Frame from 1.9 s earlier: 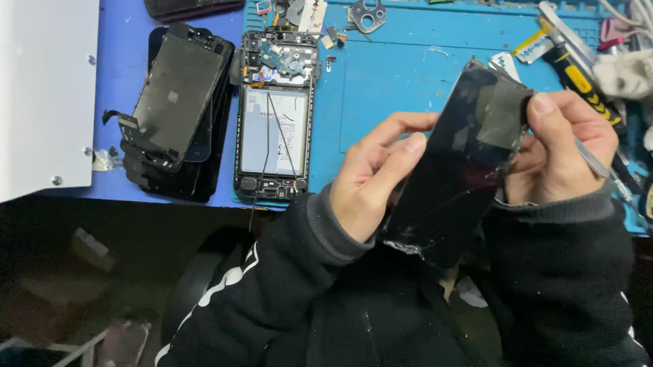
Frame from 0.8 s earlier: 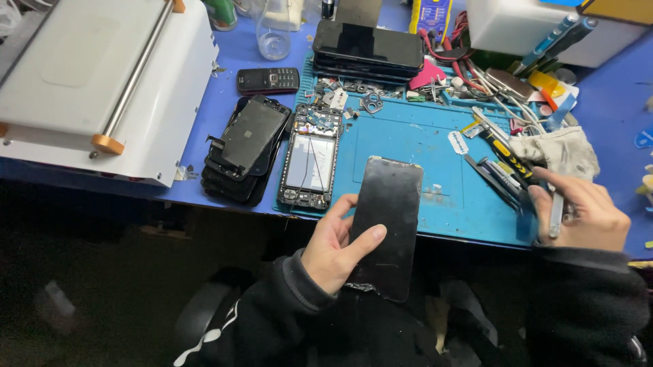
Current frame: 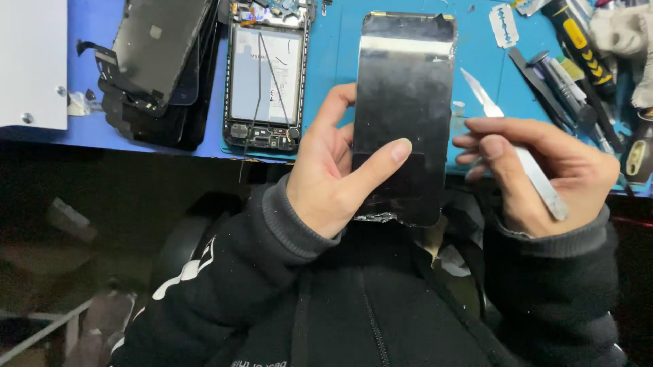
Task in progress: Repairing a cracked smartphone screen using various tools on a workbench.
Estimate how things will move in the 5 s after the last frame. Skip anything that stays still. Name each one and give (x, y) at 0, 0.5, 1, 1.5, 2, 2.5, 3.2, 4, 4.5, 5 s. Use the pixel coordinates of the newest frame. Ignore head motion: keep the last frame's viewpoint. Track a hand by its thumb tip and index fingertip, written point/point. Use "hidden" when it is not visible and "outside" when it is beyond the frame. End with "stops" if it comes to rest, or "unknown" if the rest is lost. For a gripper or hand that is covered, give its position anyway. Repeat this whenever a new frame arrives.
cracked black phone screen: (404, 118) (419, 122) (417, 111) (418, 116) (417, 141) (419, 126) (428, 126) (422, 129) (420, 126) (423, 132)
silver metal scalpel: (518, 149) (514, 138) (514, 138) (515, 130) (524, 139) (553, 81) (540, 76) (534, 78) (534, 82) (536, 75)
left hand: (400, 153)/(386, 100) (416, 160)/(398, 117) (413, 154)/(395, 110) (416, 160)/(398, 116) (431, 118)/(443, 133) (414, 84)/(427, 85) (426, 88)/(436, 86) (430, 94)/(444, 94) (425, 83)/(438, 90) (426, 92)/(434, 87)
right hand: (489, 136)/(480, 121) (474, 123)/(468, 115) (477, 119)/(474, 115) (478, 105)/(473, 106) (471, 118)/(469, 123) (575, 107)/(537, 98) (511, 72)/(530, 62) (501, 73)/(525, 69) (501, 82)/(524, 84) (504, 68)/(528, 65)

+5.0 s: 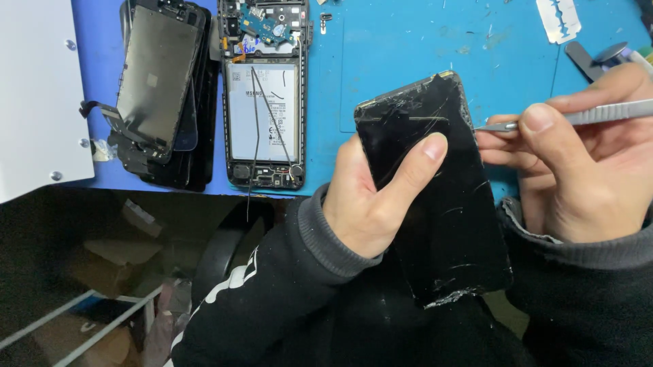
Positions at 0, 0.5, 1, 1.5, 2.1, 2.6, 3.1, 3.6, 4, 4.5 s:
cracked black phone screen: (436, 191) (435, 192) (432, 194) (430, 192) (433, 195) (432, 192) (433, 194) (431, 192) (423, 183) (426, 183)
silver metal scalpel: (580, 118) (577, 120) (572, 123) (574, 130) (574, 124) (572, 125) (575, 128) (574, 136) (588, 128) (574, 135)
left hand: (438, 149)/(450, 138) (442, 150)/(450, 138) (433, 145)/(447, 136) (426, 142)/(439, 139) (437, 152)/(448, 138) (438, 149)/(450, 143) (437, 147)/(449, 141) (428, 142)/(440, 134) (413, 130)/(427, 117) (417, 131)/(431, 124)
right hand: (538, 109)/(571, 104) (536, 113)/(566, 109) (529, 113)/(554, 129) (530, 123)/(556, 135) (534, 110)/(558, 118) (528, 115)/(549, 125) (528, 123)/(552, 131) (530, 132)/(552, 142) (543, 116)/(571, 117) (529, 115)/(566, 124)

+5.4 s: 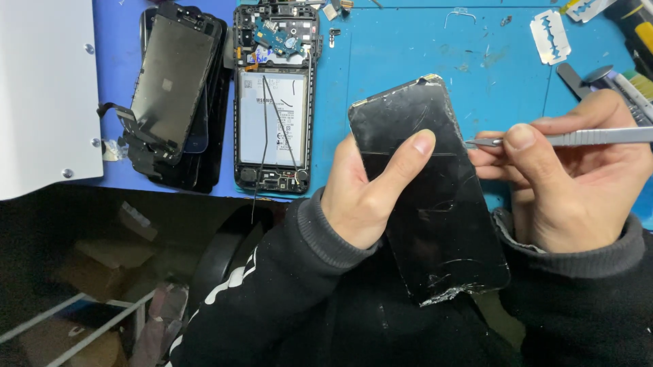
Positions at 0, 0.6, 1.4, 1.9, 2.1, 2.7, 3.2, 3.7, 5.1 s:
cracked black phone screen: (431, 191) (428, 191) (428, 192) (429, 202) (435, 222) (431, 224) (426, 205) stops
silver metal scalpel: (569, 138) (565, 137) (570, 137) (572, 146) (597, 153) (584, 146) (574, 145) (577, 146) (576, 154)
left hand: (426, 142)/(444, 139) (425, 141)/(436, 129) (429, 149)/(440, 137) (431, 153)/(443, 154) (435, 159)/(445, 143) (435, 167)/(445, 157) (419, 155)/(433, 142) stops
right hand: (519, 124)/(548, 128) (516, 131)/(542, 138) (520, 122)/(550, 124) (513, 135)/(546, 134) (512, 151)/(546, 150) (515, 147)/(529, 143) (507, 138)/(529, 144) (522, 136)/(544, 133) (512, 129)/(551, 130)

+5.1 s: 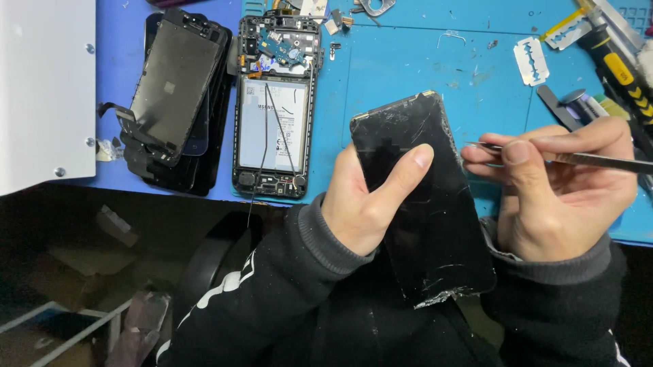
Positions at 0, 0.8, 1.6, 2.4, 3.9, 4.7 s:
silver metal scalpel: (571, 158) (561, 162) (562, 157) (562, 153) (566, 149) (565, 146)
left hand: (426, 157)/(435, 139) (425, 157)/(434, 138) (430, 164)/(439, 145) (436, 169)/(445, 150) (434, 164)/(442, 145) (440, 173)/(454, 151)
right hand: (511, 132)/(548, 135) (513, 139)/(543, 147) (509, 139)/(537, 140) (511, 134)/(540, 135) (513, 138)/(538, 147) (517, 135)/(532, 147)

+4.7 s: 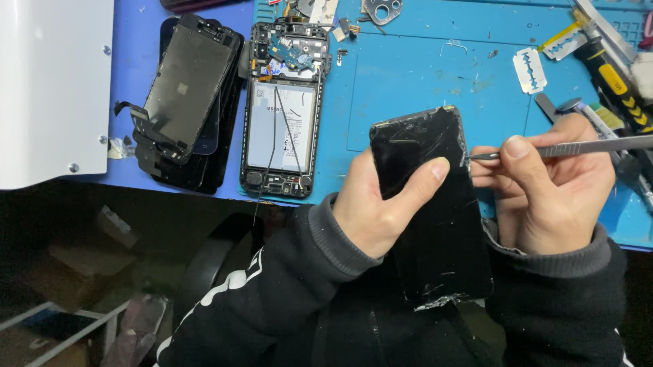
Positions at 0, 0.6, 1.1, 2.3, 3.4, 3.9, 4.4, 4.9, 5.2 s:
cracked black phone screen: (434, 209) (430, 205) (425, 206) (439, 212) (436, 194) stops
silver metal scalpel: (561, 150) (582, 154) (514, 219) (603, 143) (580, 135) (576, 146) (576, 150) (572, 150) (568, 142)
left hand: (442, 173)/(455, 153) (432, 160)/(442, 140) (417, 154)/(434, 143) (445, 172)/(455, 152) (443, 159)/(438, 123) stops
right hand: (515, 139)/(530, 151) (535, 137)/(563, 143) (486, 182)/(498, 179) (540, 146)/(559, 129) (545, 131)/(584, 124) (545, 146)/(580, 131) (548, 143)/(572, 137) (538, 141)/(575, 135) (537, 131)/(573, 127)

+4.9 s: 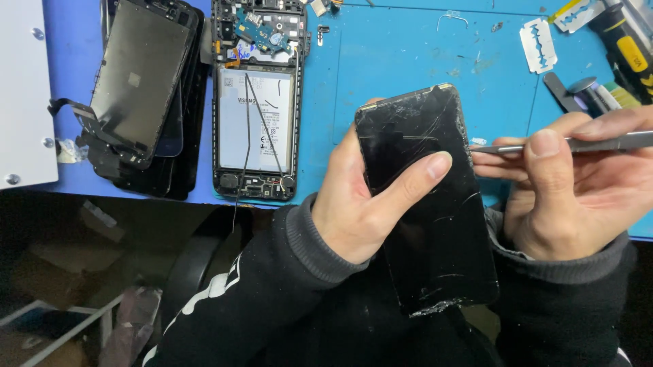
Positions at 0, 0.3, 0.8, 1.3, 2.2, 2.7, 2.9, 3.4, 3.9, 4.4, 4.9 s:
cracked black phone screen: (430, 200) (430, 200) (429, 204) (428, 205) (426, 203) (423, 201) (424, 204) (425, 206) (427, 209) (423, 221) (429, 230)
silver metal scalpel: (582, 146) (579, 139) (573, 137) (570, 140) (574, 145) (573, 145) (568, 142) (564, 142) (567, 142) (563, 143) (561, 139)
left hand: (441, 166)/(433, 123) (439, 162)/(432, 120) (437, 161)/(431, 123) (430, 156)/(427, 121) (433, 162)/(427, 124) (439, 164)/(426, 130) (435, 165)/(426, 132) (429, 159)/(423, 121) (429, 157)/(427, 122) (427, 160)/(429, 117) (430, 164)/(434, 121)
right hand: (545, 136)/(586, 129) (546, 126)/(585, 121) (536, 130)/(573, 125) (528, 133)/(565, 128) (537, 136)/(579, 131) (533, 133)/(573, 132) (530, 129)/(564, 129) (528, 131)/(560, 129) (529, 135)/(557, 134) (519, 145)/(546, 144) (522, 145)/(542, 132)

